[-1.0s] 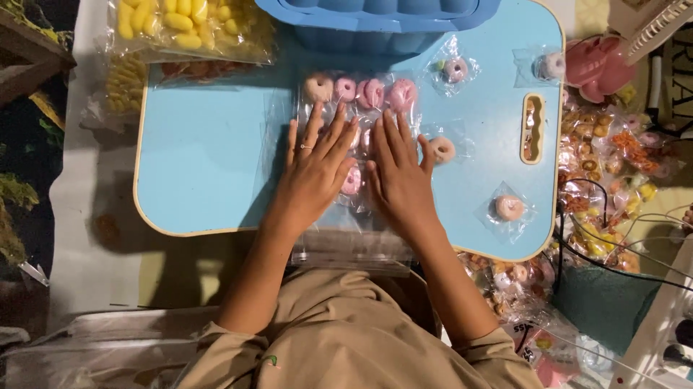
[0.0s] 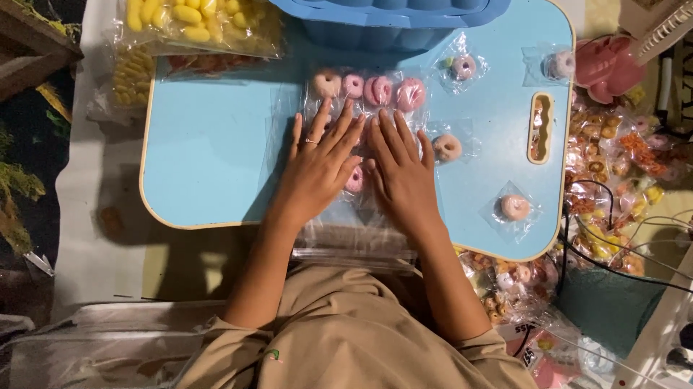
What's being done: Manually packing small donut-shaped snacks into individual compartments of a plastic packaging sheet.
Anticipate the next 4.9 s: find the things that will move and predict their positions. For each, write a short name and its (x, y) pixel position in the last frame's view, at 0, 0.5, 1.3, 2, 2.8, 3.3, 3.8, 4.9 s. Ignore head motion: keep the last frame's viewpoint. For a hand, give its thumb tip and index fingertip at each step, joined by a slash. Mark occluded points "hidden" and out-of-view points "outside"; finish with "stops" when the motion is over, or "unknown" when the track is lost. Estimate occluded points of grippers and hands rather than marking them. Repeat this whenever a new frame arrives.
clear plastic pack of pastel mini donuts: (363, 135) (363, 135) (364, 138) (364, 135) (364, 135) (363, 136) (365, 133) (389, 149)
left hand: (359, 157)/(365, 117) (328, 175)/(339, 164) (305, 220)/(309, 218) (299, 207)/(296, 205) (305, 171)/(290, 182) (305, 171)/(293, 184) (310, 171)/(292, 169) (379, 289)/(377, 219)
right hand: (367, 160)/(371, 120) (409, 178)/(398, 143) (421, 232)/(414, 226) (427, 216)/(426, 218) (422, 189)/(426, 196) (423, 186)/(430, 180) (335, 208)/(326, 160) (418, 195)/(430, 153)

